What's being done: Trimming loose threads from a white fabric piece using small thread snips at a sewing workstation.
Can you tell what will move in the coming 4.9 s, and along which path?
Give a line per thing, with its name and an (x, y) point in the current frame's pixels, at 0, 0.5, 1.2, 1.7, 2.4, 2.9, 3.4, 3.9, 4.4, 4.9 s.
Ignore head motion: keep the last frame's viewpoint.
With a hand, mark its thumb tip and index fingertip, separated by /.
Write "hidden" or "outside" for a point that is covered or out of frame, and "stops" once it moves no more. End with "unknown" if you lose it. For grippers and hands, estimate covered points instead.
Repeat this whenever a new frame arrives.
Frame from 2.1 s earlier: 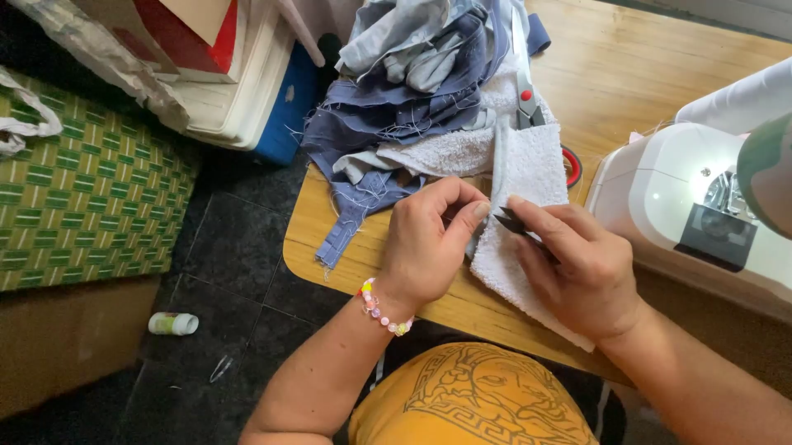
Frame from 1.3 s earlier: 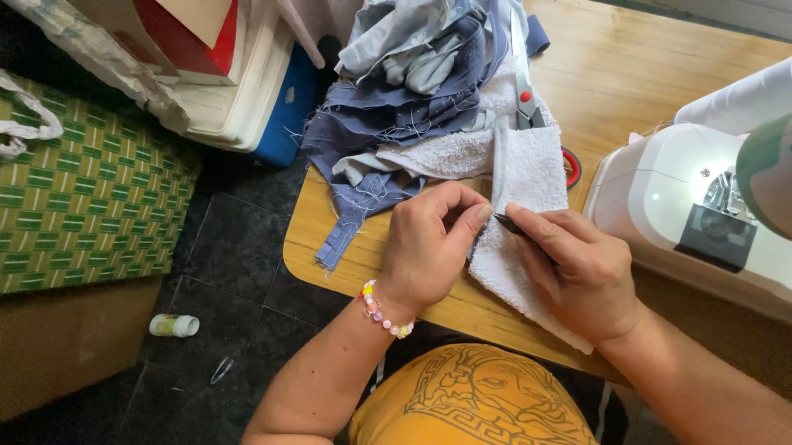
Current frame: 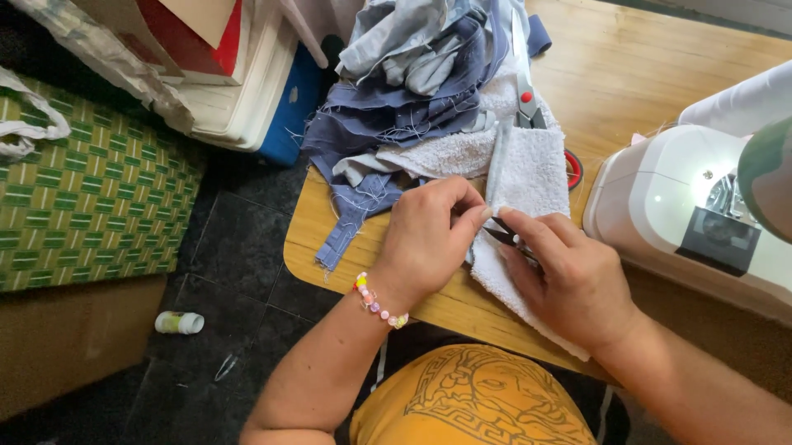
small black thread snips: (516, 242) (521, 241) (514, 264) (514, 266) (515, 267) (520, 261) (514, 264) (505, 267) stops
left hand: (484, 209)/(476, 217) (479, 207)/(479, 219) (485, 207)/(482, 212) (486, 210)/(483, 213) (494, 217)/(492, 226) (482, 213)/(485, 220) (477, 206)/(473, 215) stops
right hand: (508, 248)/(506, 212) (512, 249)/(513, 212) (517, 252)/(489, 244) (516, 253)/(490, 247) (516, 253)/(500, 244) (521, 244)/(497, 237) (515, 251)/(491, 244) (509, 256)/(481, 248) stops

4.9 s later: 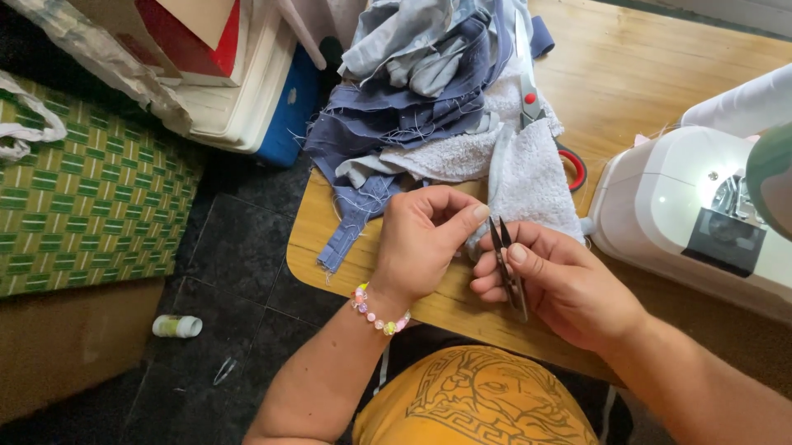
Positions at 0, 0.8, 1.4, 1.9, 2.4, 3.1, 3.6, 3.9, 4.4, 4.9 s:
left hand: (485, 209)/(480, 218) (489, 211)/(485, 219) (494, 219)/(491, 227) (499, 220)/(496, 228) (498, 223)/(498, 233) (499, 224)/(498, 234) (479, 206)/(476, 214) (493, 209)/(487, 221) (473, 190)/(467, 210) (484, 203)/(480, 221)
right hand: (510, 255)/(485, 249) (512, 257)/(492, 243) (509, 252)/(497, 249) (513, 251)/(499, 248) (514, 252)/(501, 247) (517, 250)/(502, 247) (516, 247)/(491, 243) stops

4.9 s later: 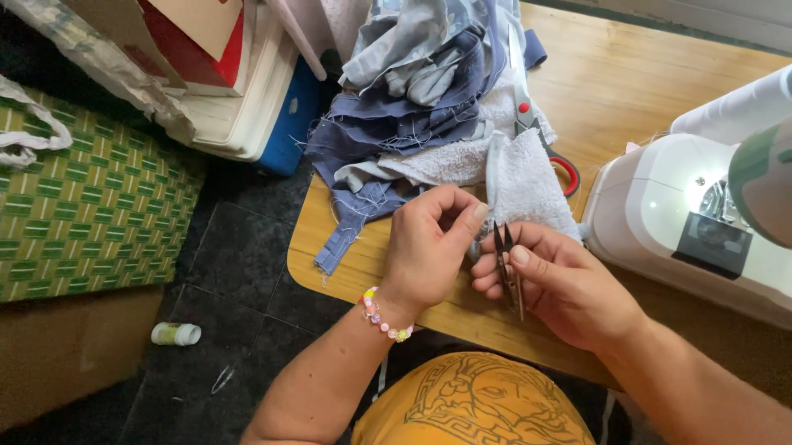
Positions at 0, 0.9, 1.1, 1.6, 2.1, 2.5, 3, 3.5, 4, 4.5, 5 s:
left hand: (481, 207)/(477, 224) (482, 207)/(479, 223) (482, 207)/(480, 222) (486, 216)/(482, 225) (489, 212)/(480, 219) (490, 216)/(488, 211) (490, 215)/(478, 208) (481, 218)/(479, 220) (464, 204)/(466, 214) (486, 212)/(483, 215) (487, 211)/(483, 215)
right hand: (513, 257)/(486, 249) (512, 253)/(486, 248) (515, 252)/(488, 245) (522, 244)/(498, 232) (520, 247)/(494, 239) (524, 246)/(496, 237) (523, 247)/(496, 238) (523, 247)/(496, 240) stops

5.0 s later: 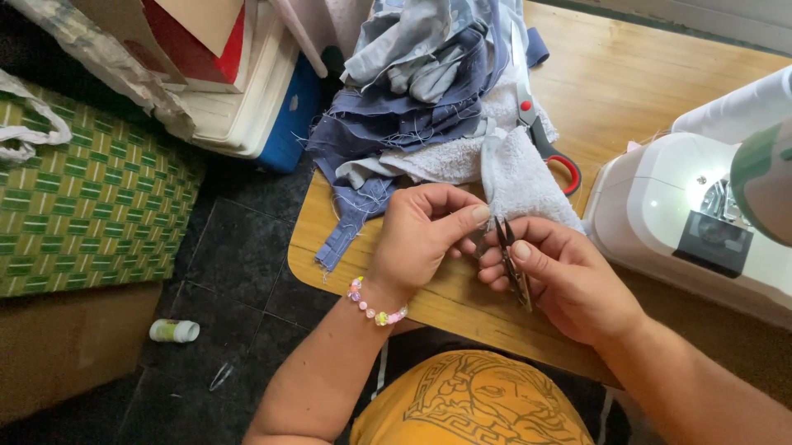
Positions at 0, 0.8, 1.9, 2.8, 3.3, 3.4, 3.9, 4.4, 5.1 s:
left hand: (486, 210)/(482, 214) (488, 209)/(485, 215) (490, 210)/(486, 214) (494, 213)/(490, 218) (500, 221)/(497, 224) (499, 222)/(497, 225) (499, 224)/(504, 221) (498, 223)/(500, 219) (482, 212)/(478, 202)
right hand: (515, 251)/(493, 244) (514, 253)/(490, 247) (516, 251)/(491, 246) (519, 252)/(501, 239) (514, 247)/(503, 245) (515, 248)/(504, 246) (516, 243)/(505, 244) (517, 242)/(506, 241) (522, 235)/(499, 230)

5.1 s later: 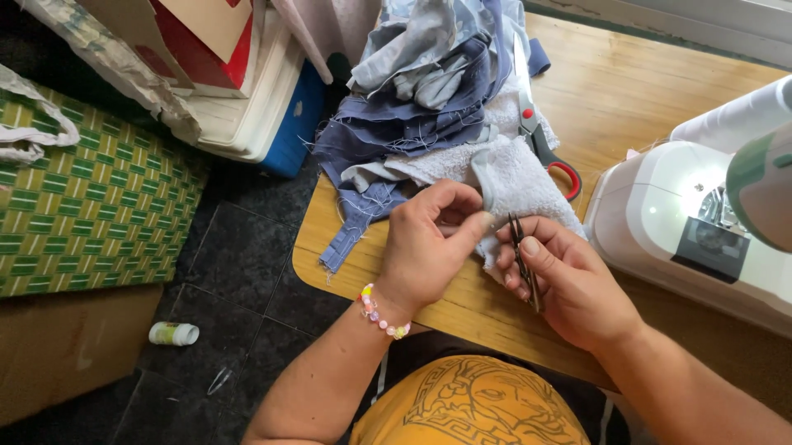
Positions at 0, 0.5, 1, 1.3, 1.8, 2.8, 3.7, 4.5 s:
small black thread snips: (525, 261) (525, 262) (523, 263) (527, 263) (518, 258) (518, 260) (521, 258) (544, 248)
left hand: (485, 216)/(481, 206) (485, 213)/(477, 210) (476, 210)/(468, 217) (483, 213)/(481, 216) (484, 210)/(480, 218) (485, 211)/(481, 219) (493, 219)/(488, 226) (481, 198)/(487, 189)
right hand: (524, 239)/(501, 234) (522, 244)/(500, 239) (522, 244)/(501, 237) (524, 241)/(500, 236) (518, 245)/(494, 238) (517, 246)/(497, 240) (521, 241)/(500, 237) (549, 253)/(523, 228)

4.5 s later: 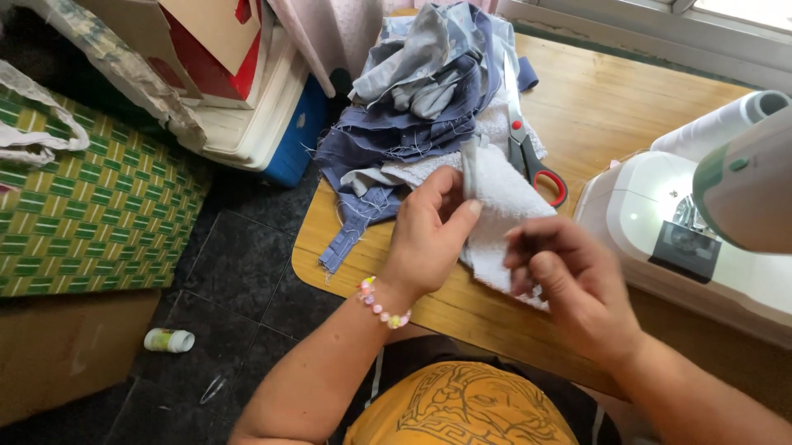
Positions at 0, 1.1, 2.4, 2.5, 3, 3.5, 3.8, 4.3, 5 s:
small black thread snips: (532, 251) (554, 215) (566, 270) (564, 264) (565, 254) (570, 255) (563, 271) (563, 279) (549, 297)
white terry fabric piece with pale blue trim: (504, 220) (486, 275) (497, 269) (500, 275) (497, 281) (498, 286) (495, 286) (495, 287) (492, 272)
left hand: (474, 204)/(480, 196) (495, 216)/(490, 230) (495, 259)/(486, 274) (496, 261)/(484, 276) (493, 242)/(489, 260) (499, 241)/(504, 252) (505, 241)/(506, 241) (503, 241)/(500, 252) (507, 265)/(499, 257)
right hand: (536, 256)/(513, 232) (533, 219)/(527, 190) (542, 247)/(525, 237) (531, 247)/(519, 236) (530, 245)/(522, 244) (521, 252)/(526, 250) (524, 257)/(520, 253) (517, 258)/(515, 252) (519, 262)/(512, 254)

